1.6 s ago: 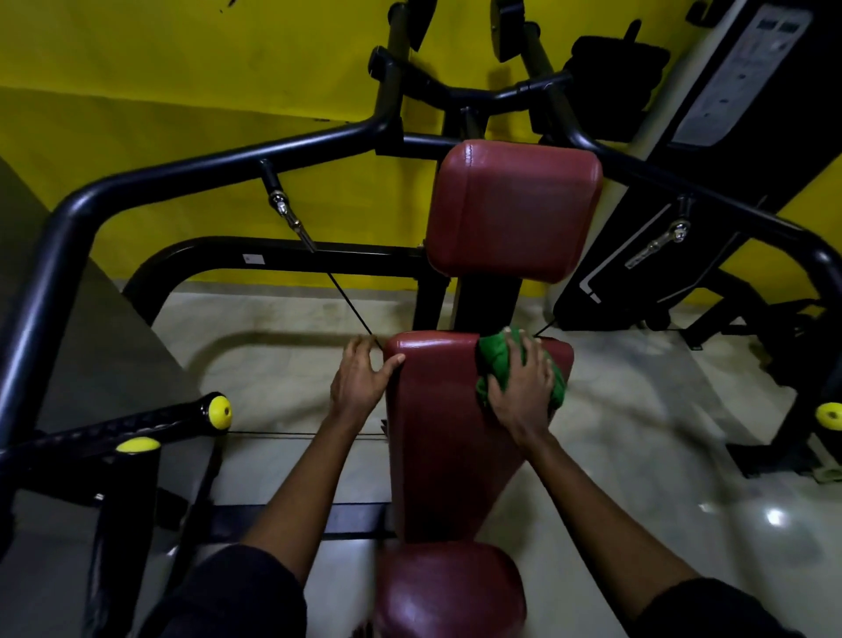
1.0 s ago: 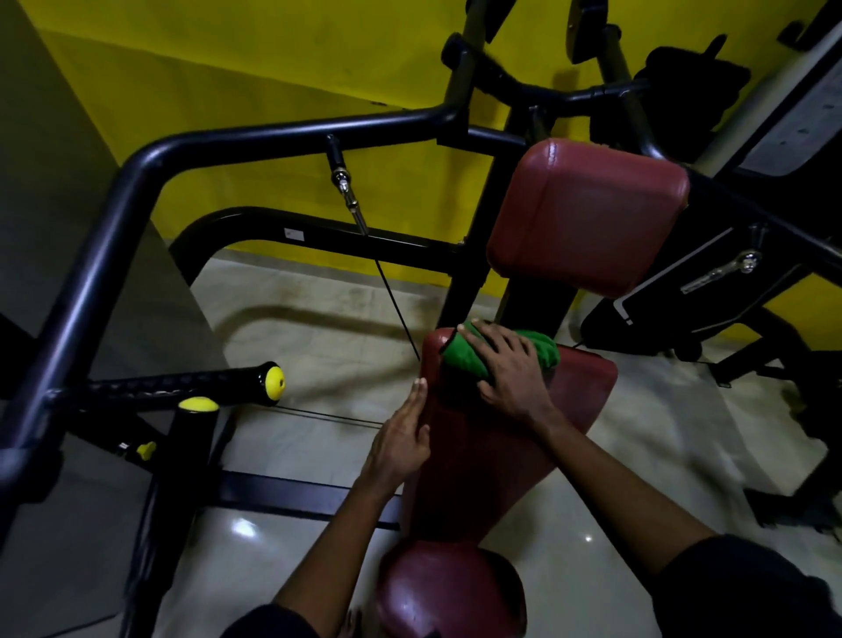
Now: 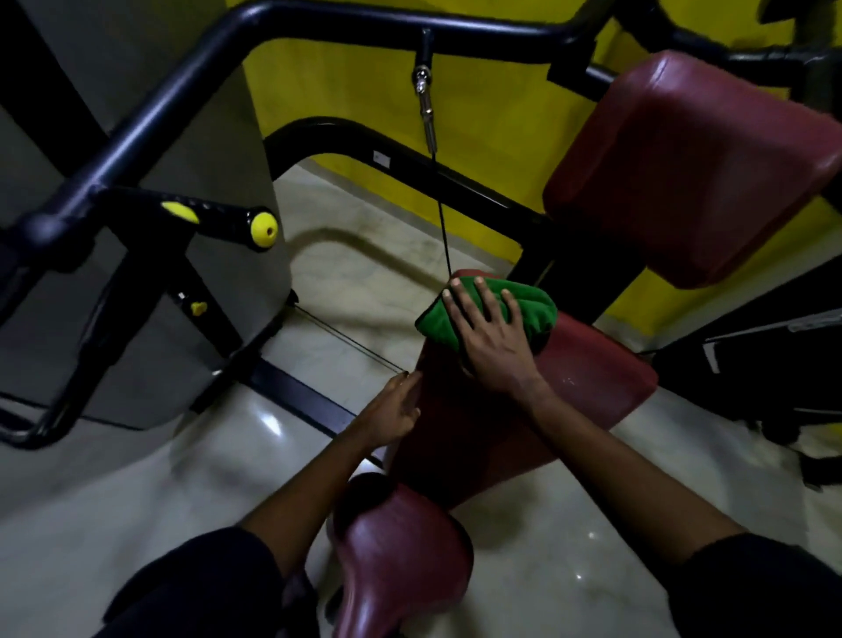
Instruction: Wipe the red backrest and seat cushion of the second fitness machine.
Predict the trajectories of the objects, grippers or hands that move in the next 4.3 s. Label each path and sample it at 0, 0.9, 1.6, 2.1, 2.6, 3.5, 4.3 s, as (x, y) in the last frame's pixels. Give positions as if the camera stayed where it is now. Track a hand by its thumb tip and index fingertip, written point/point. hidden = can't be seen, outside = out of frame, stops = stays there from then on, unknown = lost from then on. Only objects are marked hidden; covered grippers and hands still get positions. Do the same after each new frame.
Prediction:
green and black cleaning cloth: (487, 316) (541, 366) (586, 405) (549, 397) (542, 390) (495, 358) (516, 352)
left hand: (419, 408)/(416, 369) (420, 385)/(436, 336) (453, 392)/(478, 332) (444, 391)/(465, 337) (434, 428)/(439, 376) (396, 442)/(392, 392) (405, 436)/(400, 390)
right hand: (465, 345)/(456, 293) (520, 408)/(528, 336) (542, 419)/(590, 367) (516, 427)/(534, 361) (512, 421)/(518, 356) (491, 358)/(501, 330) (468, 368)/(473, 322)

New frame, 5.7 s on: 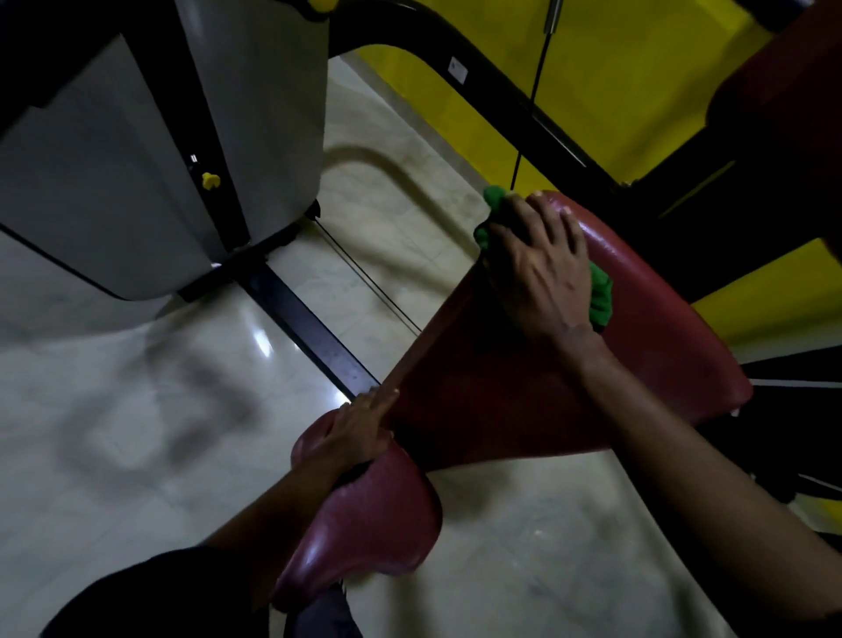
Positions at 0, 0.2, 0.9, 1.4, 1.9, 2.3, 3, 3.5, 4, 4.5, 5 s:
green and black cleaning cloth: (542, 260) (527, 270) (505, 285) (439, 352) (415, 375) (409, 382) (413, 412) (455, 369) (518, 362) (625, 365) (644, 394)
left hand: (388, 435)/(391, 388) (359, 464)/(360, 415) (346, 483)/(349, 423) (354, 479)/(349, 423) (355, 480)/(349, 420) (359, 486)/(351, 419) (349, 468)/(342, 442) (387, 390)/(398, 380) (471, 319)/(497, 287) (570, 286)/(617, 259) (563, 280)/(618, 260)
right hand: (492, 255)/(498, 228) (461, 283)/(476, 249) (452, 291)/(456, 277) (399, 361)/(401, 344) (380, 384)/(384, 370) (367, 400)/(369, 390) (393, 425)/(384, 407) (457, 389)/(453, 359) (506, 407)/(548, 370) (624, 382)/(658, 371) (624, 386)/(669, 409)

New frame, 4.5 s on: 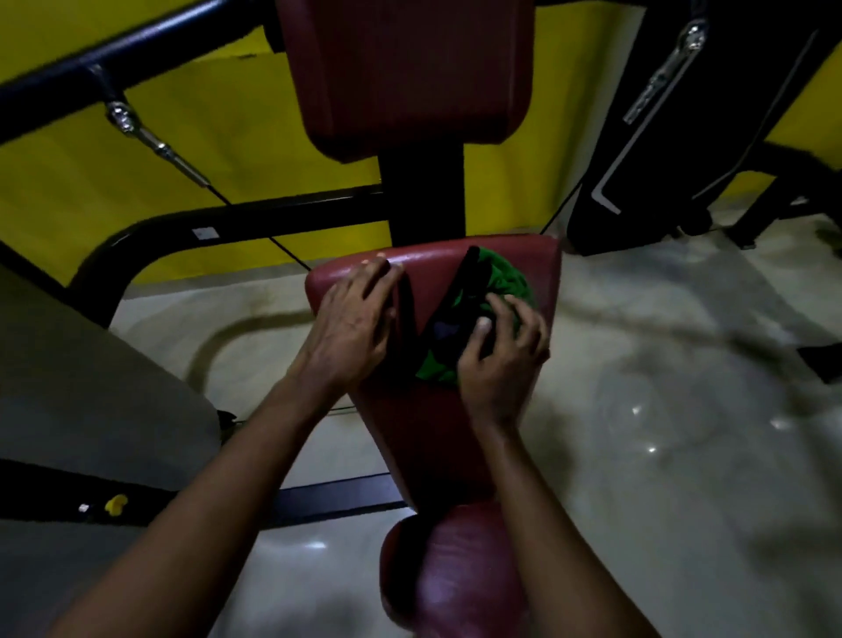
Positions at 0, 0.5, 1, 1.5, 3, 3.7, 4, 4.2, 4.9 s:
green and black cleaning cloth: (474, 313) (507, 312) (521, 298) (546, 327) (492, 469) (479, 435) (488, 395) (494, 372) (505, 315)
left hand: (387, 312)/(391, 266) (381, 312)/(393, 265) (429, 285)/(442, 247) (467, 281)/(468, 234) (498, 396)/(533, 374) (468, 338)/(488, 293) (440, 316)/(432, 255) (441, 314)/(431, 256) (401, 349)/(382, 309)
right hand: (485, 323)/(493, 294) (491, 323)/(529, 303) (507, 272)/(544, 250) (560, 313)/(563, 316) (507, 457)/(508, 461) (495, 422)/(515, 432) (494, 389)/(519, 388) (479, 367)/(508, 350) (485, 318)/(510, 286)

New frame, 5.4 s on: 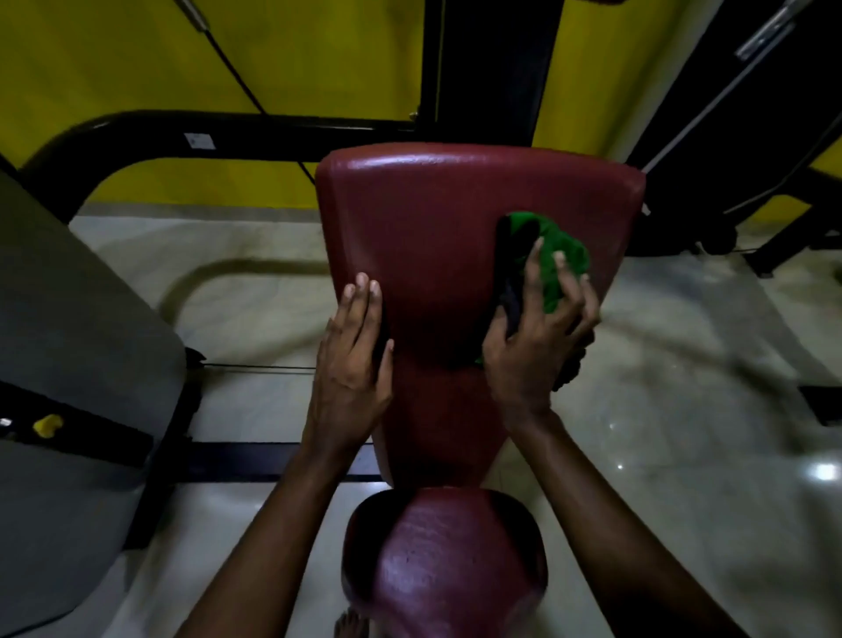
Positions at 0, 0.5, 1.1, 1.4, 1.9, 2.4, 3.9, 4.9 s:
green and black cleaning cloth: (537, 283) (479, 340) (444, 412) (463, 428) (449, 438) (440, 457) (440, 505) (436, 531)
left hand: (384, 340)/(368, 286) (365, 396)/(361, 332) (384, 385)/(355, 336) (378, 386)/(331, 329) (390, 403)/(355, 364) (388, 410)/(367, 415) (389, 510)/(390, 495) (373, 539)/(365, 513)
right hand: (508, 304)/(539, 247) (471, 383)/(471, 325) (417, 450)/(394, 407) (451, 467)/(425, 413) (440, 470)/(415, 425) (423, 480)/(401, 448) (440, 514)/(440, 483) (435, 510)/(445, 499)

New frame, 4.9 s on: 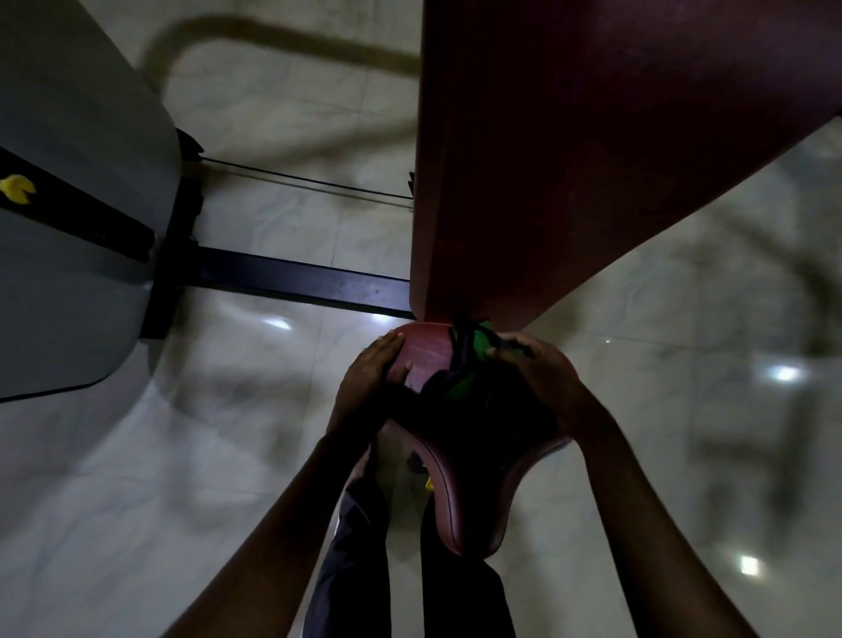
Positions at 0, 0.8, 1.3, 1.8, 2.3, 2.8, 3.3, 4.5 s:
green and black cleaning cloth: (479, 368) (499, 362) (504, 348) (472, 342) (435, 338) (405, 357) (478, 354) (543, 349)
left hand: (405, 365)/(397, 339) (404, 367)/(398, 334) (403, 367)/(393, 334) (375, 378)/(373, 360) (325, 382)/(336, 379) (297, 365)/(311, 360) (373, 342)/(379, 335) (491, 383)/(486, 322)
right hand: (484, 347)/(492, 338) (500, 356)/(528, 340) (477, 353)/(501, 318) (438, 341)/(454, 317) (394, 338)/(405, 319) (370, 383)/(368, 367) (442, 360)/(454, 337) (532, 351)/(537, 335)

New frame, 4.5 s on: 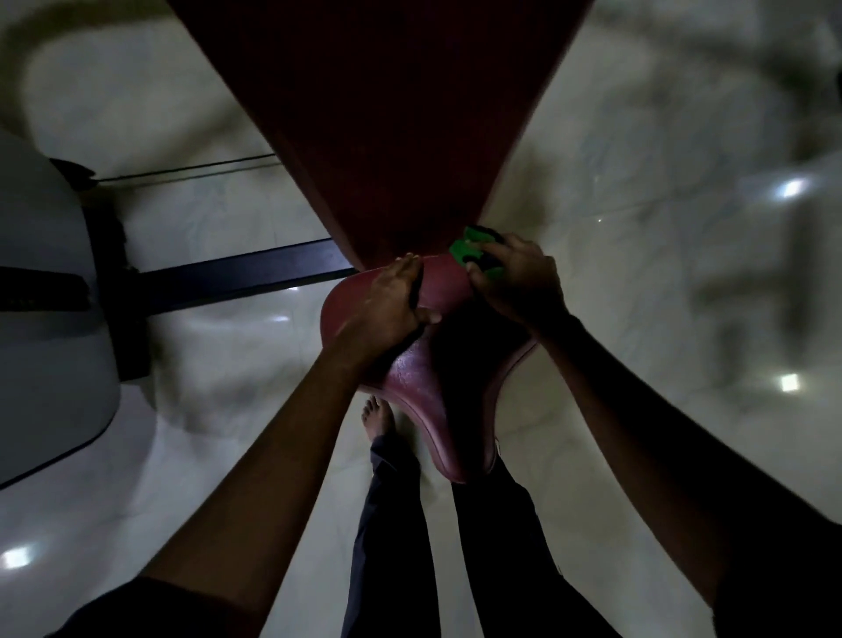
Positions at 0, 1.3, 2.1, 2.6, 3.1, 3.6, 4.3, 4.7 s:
green and black cleaning cloth: (483, 258) (536, 316) (525, 356) (524, 363) (514, 385) (487, 445) (463, 426) (460, 442)
left hand: (440, 312)/(417, 250) (472, 313)/(453, 249) (471, 311)/(452, 249) (469, 310)/(451, 249) (472, 310)/(452, 249) (424, 335)/(401, 300) (380, 351)/(366, 313) (356, 352)/(336, 314)
right hand: (471, 265)/(474, 245) (542, 292)/(551, 287) (507, 344)/(535, 345) (514, 343)/(540, 347) (505, 368)/(525, 368) (467, 438)/(486, 416) (431, 425)/(428, 395) (436, 469)/(417, 440)

